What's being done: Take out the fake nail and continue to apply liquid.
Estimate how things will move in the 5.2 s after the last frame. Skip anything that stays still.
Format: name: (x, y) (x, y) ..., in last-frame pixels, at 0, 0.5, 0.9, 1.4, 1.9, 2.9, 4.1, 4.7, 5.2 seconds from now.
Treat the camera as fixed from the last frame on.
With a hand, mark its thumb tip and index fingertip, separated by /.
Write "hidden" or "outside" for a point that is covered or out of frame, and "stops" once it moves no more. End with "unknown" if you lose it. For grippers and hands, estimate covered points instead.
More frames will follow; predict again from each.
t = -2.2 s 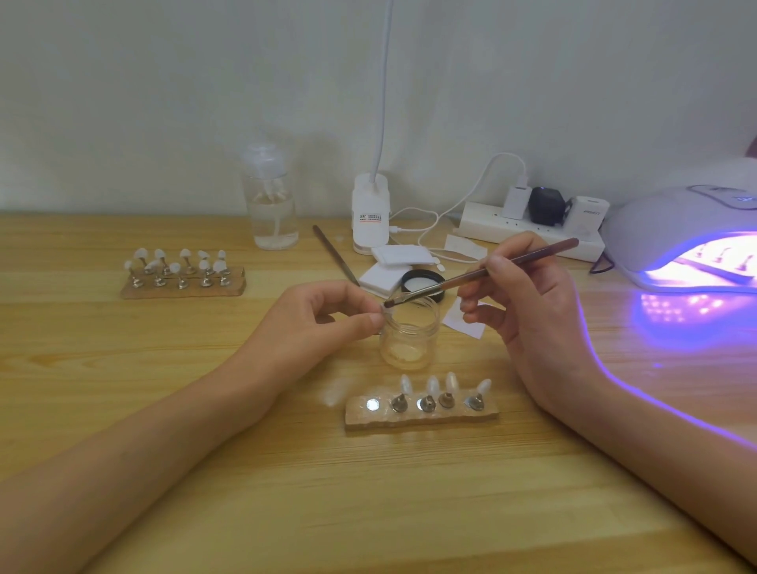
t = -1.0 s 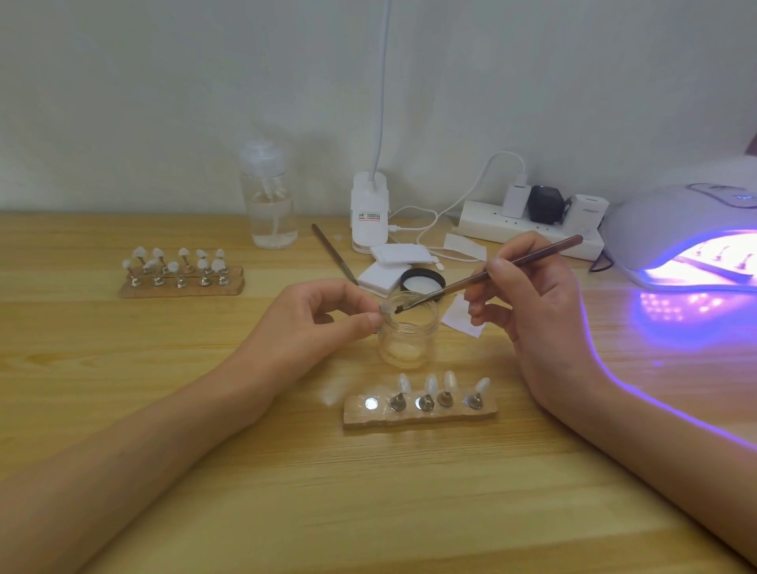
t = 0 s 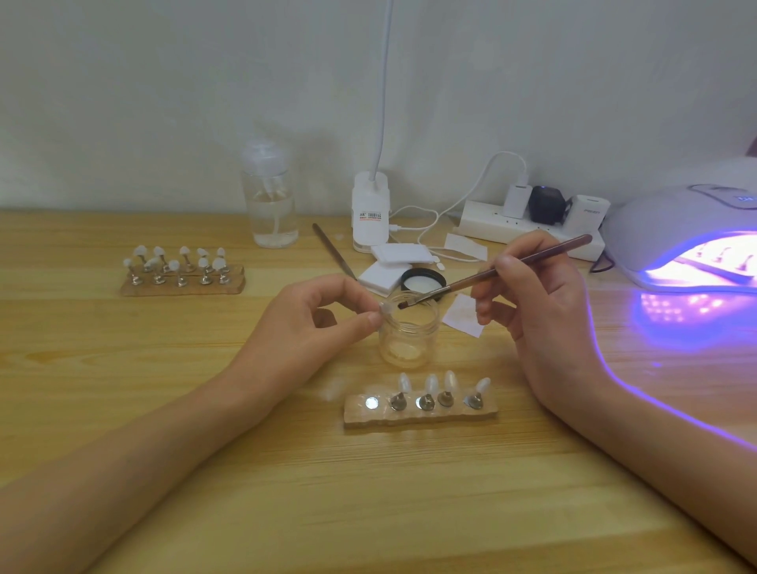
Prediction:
brown-handled nail brush: (494, 272) (494, 269) (490, 268) (477, 273) (480, 272) (483, 272) (487, 270) (487, 272) (492, 274)

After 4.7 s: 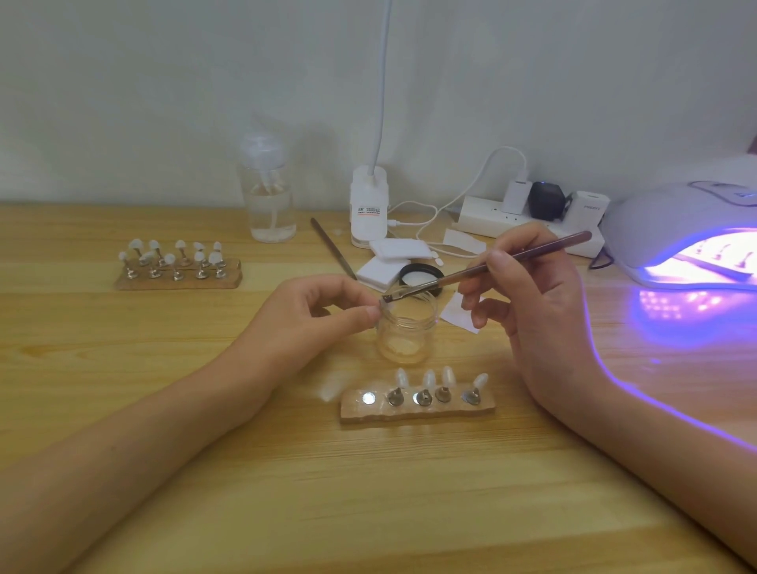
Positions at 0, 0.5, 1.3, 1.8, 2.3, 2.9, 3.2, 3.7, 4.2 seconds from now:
brown-handled nail brush: (486, 267) (491, 269) (502, 266) (507, 270) (504, 270) (506, 270) (505, 270) (505, 270) (491, 266)
fake nail on metal stand: (383, 305) (385, 306) (383, 305) (368, 389) stops
left hand: (380, 308)/(381, 314) (381, 308)/(382, 313) (381, 309)/(383, 316) (377, 380)/(377, 379) (376, 388)/(382, 389) (374, 395)/(384, 386) (373, 411)/(382, 386) (378, 405)/(382, 391) (407, 400)/(404, 393)
right hand: (485, 252)/(490, 259) (490, 253)/(492, 261) (503, 251)/(505, 258) (510, 252)/(518, 260) (508, 253)/(513, 260) (513, 250)/(516, 258) (510, 251)/(515, 260) (510, 252)/(515, 259) (482, 248)/(490, 261)

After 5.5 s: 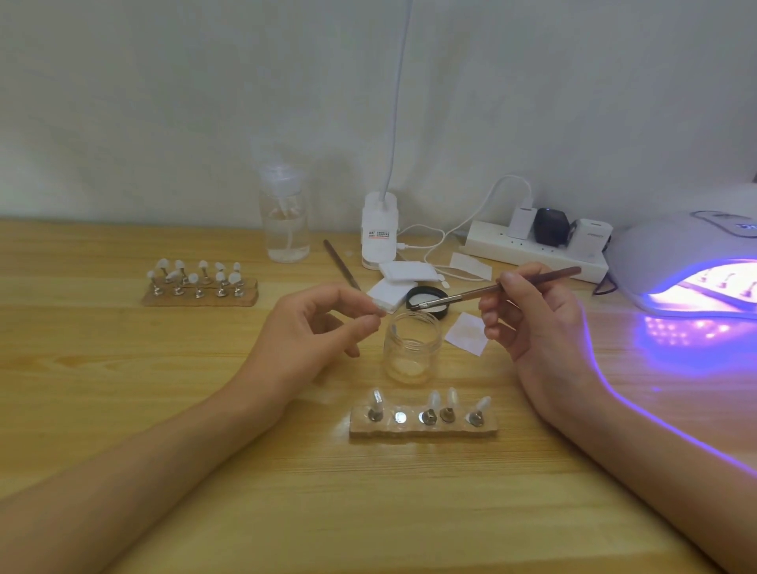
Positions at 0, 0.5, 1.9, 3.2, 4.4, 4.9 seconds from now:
brown-handled nail brush: (496, 289) (484, 292) (482, 294) (480, 297) (481, 296) (490, 293)
fake nail on metal stand: (384, 310) (387, 319) (390, 325) stops
left hand: (381, 321)/(381, 313) (383, 329)/(379, 325) (379, 330)/(376, 328) (386, 336)/(375, 332) (389, 342)/(378, 334) (384, 336)/(378, 334)
right hand: (501, 274)/(503, 280) (498, 279)/(493, 285) (488, 276)/(491, 286) (483, 279)/(486, 289) (488, 279)/(491, 288) (493, 276)/(497, 285)

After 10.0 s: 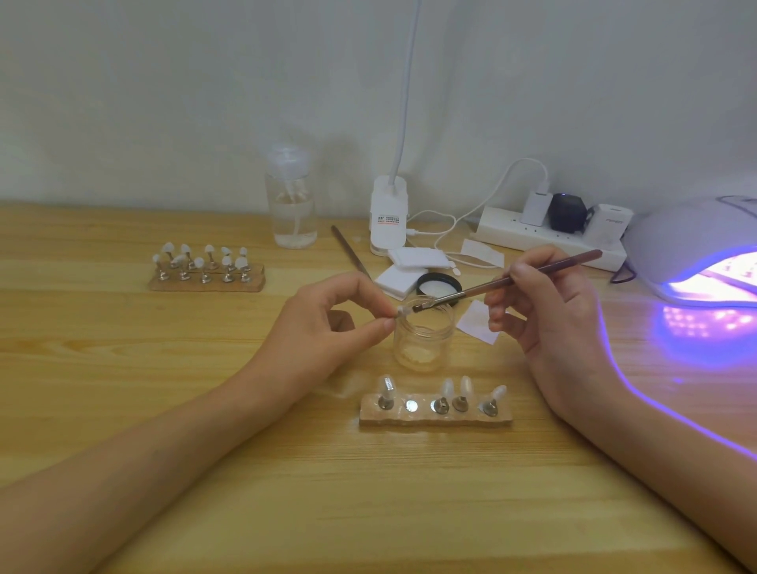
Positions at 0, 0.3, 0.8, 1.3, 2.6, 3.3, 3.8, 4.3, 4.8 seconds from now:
brown-handled nail brush: (507, 282) (508, 278) (506, 277) (494, 280) (492, 282) (498, 286) stops
fake nail on metal stand: (402, 312) (386, 302) (398, 302) (401, 312) stops
left hand: (395, 324)/(391, 320) (377, 306)/(385, 305) (395, 311)/(394, 310) (396, 318)/(395, 316) (399, 320)/(399, 318) (399, 321)/(399, 319) (400, 322)/(397, 320) stops

